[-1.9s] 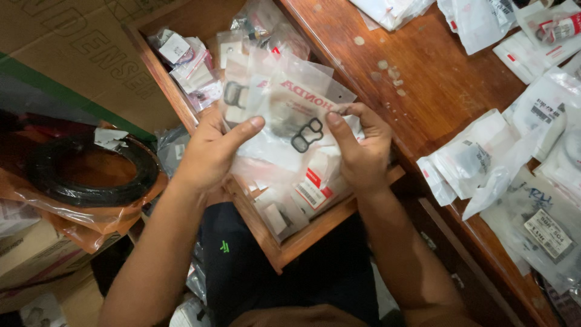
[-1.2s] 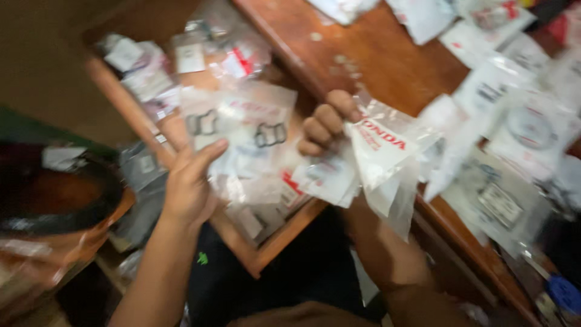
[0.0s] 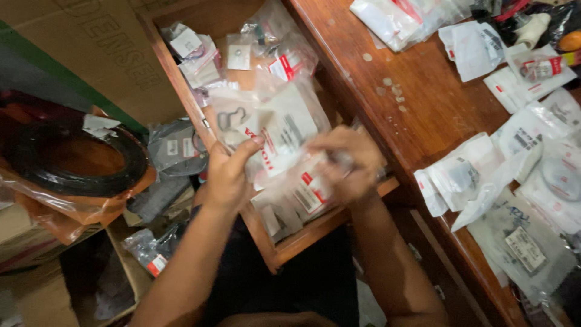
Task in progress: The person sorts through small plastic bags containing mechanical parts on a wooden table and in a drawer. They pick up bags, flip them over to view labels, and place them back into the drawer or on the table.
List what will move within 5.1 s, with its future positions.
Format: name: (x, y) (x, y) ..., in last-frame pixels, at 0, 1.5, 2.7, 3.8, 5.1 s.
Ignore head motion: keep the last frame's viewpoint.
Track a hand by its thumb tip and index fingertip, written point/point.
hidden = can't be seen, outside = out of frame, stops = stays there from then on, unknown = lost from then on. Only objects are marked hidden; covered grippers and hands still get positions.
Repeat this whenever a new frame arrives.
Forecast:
small gasket bag with red Honda label: (232, 120) (217, 69) (237, 68) (261, 98) (270, 116)
Honda gasket bag with white barcode label: hidden (393, 82) (348, 90) (358, 87) (365, 96)
translucent Honda parts bag: (286, 132) (278, 95) (287, 95) (317, 82) (324, 94)
bunch of small white parts bags: (336, 163) (352, 171) (346, 177) (345, 163) (348, 169)
left hand: (260, 140)/(260, 118) (237, 98)/(242, 72) (247, 97)/(253, 62) (252, 109)/(268, 96) (258, 115)/(254, 105)
right hand: (314, 161)/(309, 140) (385, 121)/(366, 113) (358, 125)/(347, 103) (372, 110)/(359, 102) (377, 112)/(363, 96)

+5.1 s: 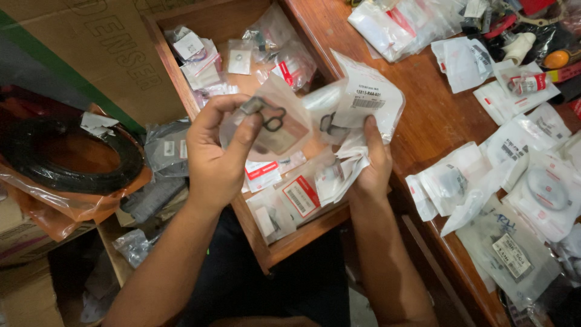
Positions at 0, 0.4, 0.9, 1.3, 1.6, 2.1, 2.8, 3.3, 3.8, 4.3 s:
small gasket bag with red Honda label: (270, 120) (244, 141) (271, 155) (272, 155) (259, 154) (257, 152) (264, 153) (264, 153) (257, 138) (280, 174)
Honda gasket bag with white barcode label: (361, 104) (362, 102) (363, 106) (365, 106) (362, 107) (358, 111) (359, 109) (359, 108) (360, 107) (360, 119)
translucent Honda parts bag: (322, 102) (316, 109) (321, 109) (323, 109) (314, 117) (310, 119) (313, 118) (313, 119) (307, 118) (324, 146)
bunch of small white parts bags: (343, 174) (345, 171) (344, 171) (345, 171) (340, 176) (340, 177) (340, 176) (340, 177) (335, 173) (357, 188)
left hand: (258, 118)/(254, 108) (252, 117)/(282, 118) (293, 127)/(315, 152) (291, 128)/(315, 154) (269, 128)/(302, 148) (277, 124)/(303, 150) (272, 122)/(305, 153) (269, 123)/(305, 153) (240, 117)/(251, 114) (277, 147)/(281, 135)
right hand: (372, 120)/(360, 105) (374, 123)/(358, 105) (375, 119)/(354, 102) (374, 118)/(352, 103) (370, 127)/(364, 103) (366, 129)/(361, 106) (367, 128)/(357, 105) (367, 129)/(356, 106) (363, 129)/(359, 111) (382, 131)/(361, 106)

